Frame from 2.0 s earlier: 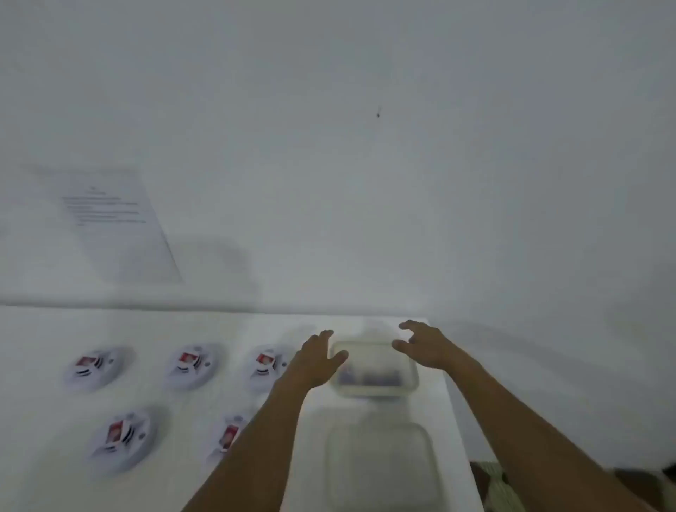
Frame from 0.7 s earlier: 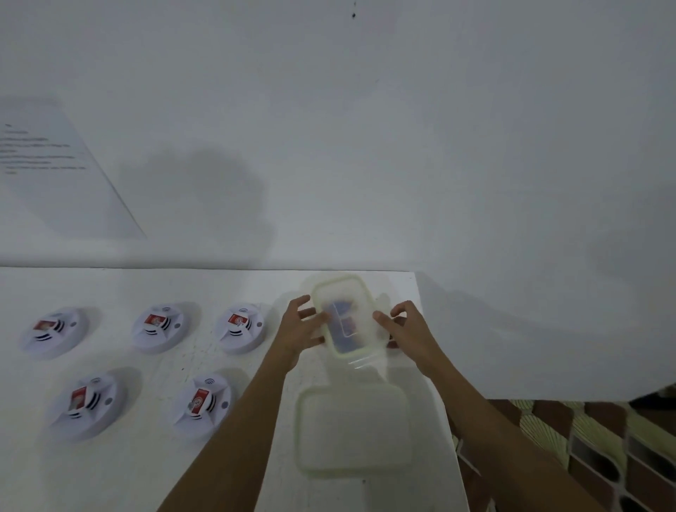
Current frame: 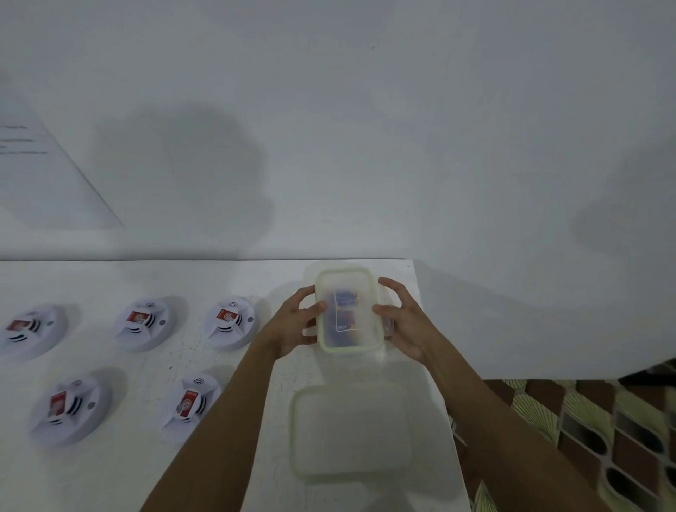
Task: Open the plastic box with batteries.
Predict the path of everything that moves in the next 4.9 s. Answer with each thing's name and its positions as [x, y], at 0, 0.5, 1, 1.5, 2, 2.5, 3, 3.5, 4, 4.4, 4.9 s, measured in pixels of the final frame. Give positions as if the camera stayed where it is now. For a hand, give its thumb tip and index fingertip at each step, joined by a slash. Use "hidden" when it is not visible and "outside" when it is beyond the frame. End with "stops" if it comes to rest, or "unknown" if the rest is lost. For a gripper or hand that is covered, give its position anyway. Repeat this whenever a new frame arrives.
small green-rimmed lid: [349, 309] [347, 308] [346, 311] [345, 302] [346, 256] [345, 271] stops
left hand: [326, 303]/[325, 290] [325, 305]/[316, 283] [309, 306]/[293, 309] [300, 307]/[293, 284] [312, 259]/[301, 241] [313, 274]/[302, 256] [296, 306]/[293, 297] [301, 428]/[300, 397] [293, 418]/[300, 412] [315, 425]/[308, 394] [316, 426]/[304, 384]
right hand: [372, 311]/[374, 282] [358, 323]/[373, 284] [387, 299]/[389, 290] [392, 290]/[389, 277] [387, 259]/[384, 247] [382, 274]/[380, 261] [394, 291]/[389, 280] [396, 420]/[393, 389] [396, 426]/[393, 385] [381, 431]/[381, 396] [379, 432]/[383, 385]

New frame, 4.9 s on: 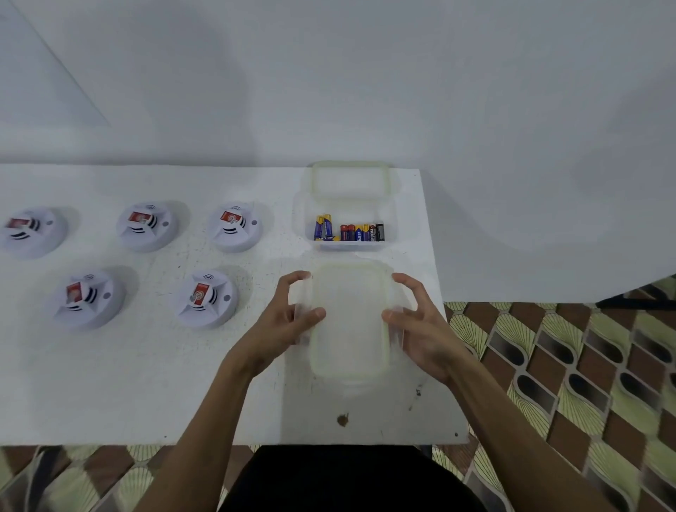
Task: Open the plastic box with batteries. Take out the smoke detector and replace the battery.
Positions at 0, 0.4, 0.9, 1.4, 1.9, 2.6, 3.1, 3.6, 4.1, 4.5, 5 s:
larger clear plastic box: [350, 322] [350, 324] [354, 310] stops
large green-rimmed lid: [350, 320] [350, 322] [354, 307] [357, 279] [353, 152] [350, 179] stops
left hand: [324, 309]/[312, 276] [332, 292]/[321, 249] [315, 319]/[305, 279] [298, 285]/[291, 253] [311, 151]/[296, 129] [319, 179]/[307, 160] [307, 190]/[301, 177] [308, 284]/[302, 267] [291, 295]/[294, 282] [210, 318]/[199, 278] [202, 331]/[206, 263]
right hand: [383, 316]/[388, 279] [365, 349]/[389, 295] [401, 298]/[405, 273] [416, 276]/[416, 250] [398, 145]/[401, 129] [384, 177]/[389, 161] [395, 187]/[396, 177] [398, 280]/[398, 265] [394, 292]/[398, 272] [252, 287]/[248, 275] [231, 290]/[218, 285]

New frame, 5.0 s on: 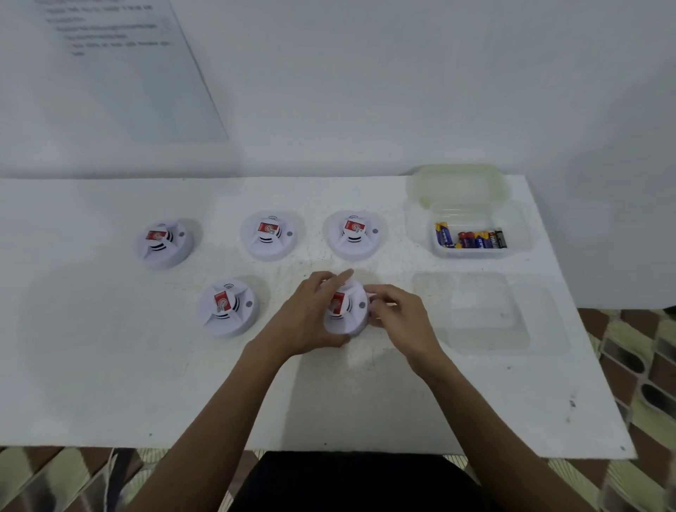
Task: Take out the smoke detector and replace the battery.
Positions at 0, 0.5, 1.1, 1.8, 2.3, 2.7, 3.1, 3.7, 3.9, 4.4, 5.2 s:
white round smoke detector: [343, 306] [367, 299] [383, 291] [379, 286] [330, 286] [326, 286] [330, 281] [357, 276] [360, 274] [380, 275] [388, 284]
white detector mounting plate: hidden [362, 295] [372, 286] [370, 285] [383, 268] [362, 314] [375, 320] stops
red AA battery: hidden hidden hidden hidden [341, 304] [336, 306] [341, 299] [365, 295] [368, 295] [432, 278] [456, 331]
red AA battery: hidden hidden hidden hidden [341, 293] [333, 294] [340, 289] [372, 285] [376, 284] [405, 283] [420, 293]
left hand: [354, 339]/[349, 271] [378, 342]/[359, 257] [411, 322]/[357, 219] [409, 322]/[358, 222] [361, 317]/[304, 230] [350, 304]/[295, 234] [356, 308]/[302, 231] [390, 303]/[331, 220] [390, 298]/[333, 218] [410, 301]/[355, 215] [425, 311]/[359, 233]
right hand: [377, 298]/[361, 293] [387, 295]/[390, 273] [372, 321]/[398, 256] [376, 281]/[398, 274] [396, 274]/[406, 277] [372, 320]/[370, 305] [375, 282]/[380, 284] [374, 282]/[380, 277] [379, 282]/[387, 275] [440, 275]/[448, 271] [465, 308]/[462, 307]

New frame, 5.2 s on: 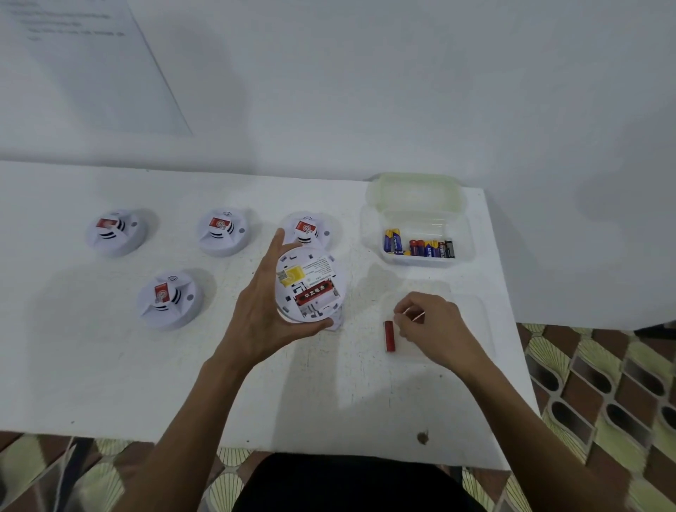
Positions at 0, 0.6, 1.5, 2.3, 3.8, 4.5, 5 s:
white round smoke detector: [309, 284] [307, 280] [311, 295] [318, 283] [307, 267] [309, 266] [299, 264]
red AA battery: [315, 292] [312, 287] hidden [406, 325] [395, 330] stops
blue and yellow AA battery: [388, 241] [388, 241] [388, 241] [388, 241] [387, 240] [323, 268] [310, 276]
left hand: [337, 312]/[288, 232] [333, 306]/[298, 227] [337, 328]/[301, 234] [343, 312]/[295, 230] [329, 296]/[284, 212] [333, 295]/[293, 210] [321, 280]/[288, 205]
right hand: [398, 314]/[395, 313] [322, 287]/[332, 277] [321, 311]/[303, 306] [403, 322]/[407, 314] [390, 244]/[391, 234] [329, 270]/[326, 260] [321, 280]/[298, 274]

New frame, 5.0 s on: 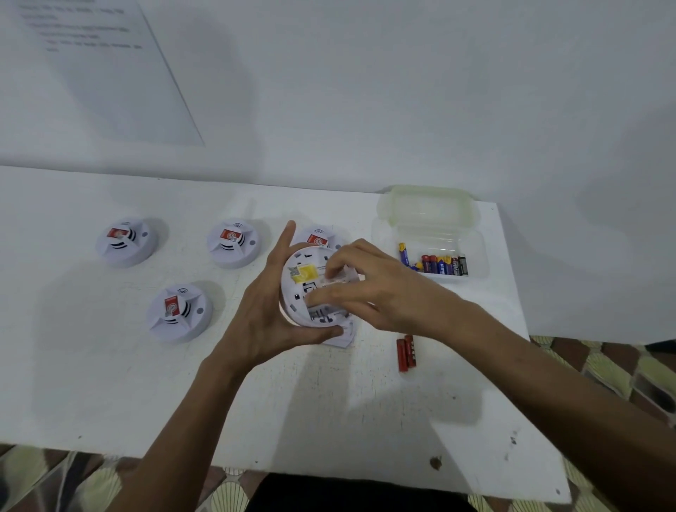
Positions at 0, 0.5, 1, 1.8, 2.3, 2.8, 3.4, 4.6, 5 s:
white round smoke detector: [316, 287] [317, 292] [317, 286] [314, 277] [315, 279] [304, 281] [251, 291] [267, 297] [272, 296]
white detector mounting plate: [341, 339] [341, 339] [341, 339] [341, 339] [341, 339] [341, 339] [317, 325] [272, 292] [272, 293]
blue and yellow AA battery: [325, 298] [323, 300] [322, 294] [321, 285] [321, 288] [309, 290] [254, 301] hidden hidden
blue and yellow AA battery: [404, 254] [404, 254] [405, 254] [363, 266] [327, 298] [315, 301] [263, 310] hidden hidden
left hand: [339, 305]/[304, 225] [339, 326]/[304, 232] [337, 322]/[316, 241] [338, 306]/[307, 238] [332, 298]/[317, 239] [325, 301]/[296, 243] [271, 323]/[241, 250] [282, 324]/[264, 247] [285, 319]/[266, 251]
right hand: [336, 301]/[313, 294] [359, 248]/[337, 238] [401, 251]/[406, 241] [363, 266]/[377, 257] [339, 295]/[347, 288] [336, 297]/[335, 285] [314, 334]/[328, 306] [254, 314]/[278, 276] [254, 308]/[275, 273]

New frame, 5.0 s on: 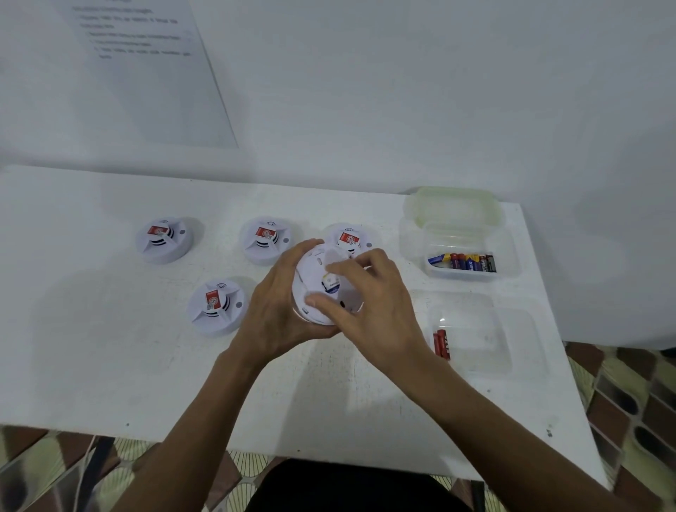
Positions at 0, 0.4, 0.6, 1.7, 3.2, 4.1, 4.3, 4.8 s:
white round smoke detector: [327, 284] [329, 281] [332, 280] [367, 292] [362, 292] [364, 296] stops
white detector mounting plate: [328, 281] [337, 279] [349, 280] hidden hidden hidden hidden hidden
left hand: [344, 304]/[318, 243] [357, 304]/[323, 236] [358, 305]/[334, 234] [376, 326]/[359, 249] [371, 328]/[353, 248] [368, 334]/[358, 248] [366, 334]/[356, 252] [366, 338]/[353, 255]
right hand: [309, 296]/[325, 264] [318, 284]/[334, 257] [343, 277]/[344, 256] [396, 292]/[381, 253] [377, 316]/[378, 253] [373, 337]/[377, 257] stops

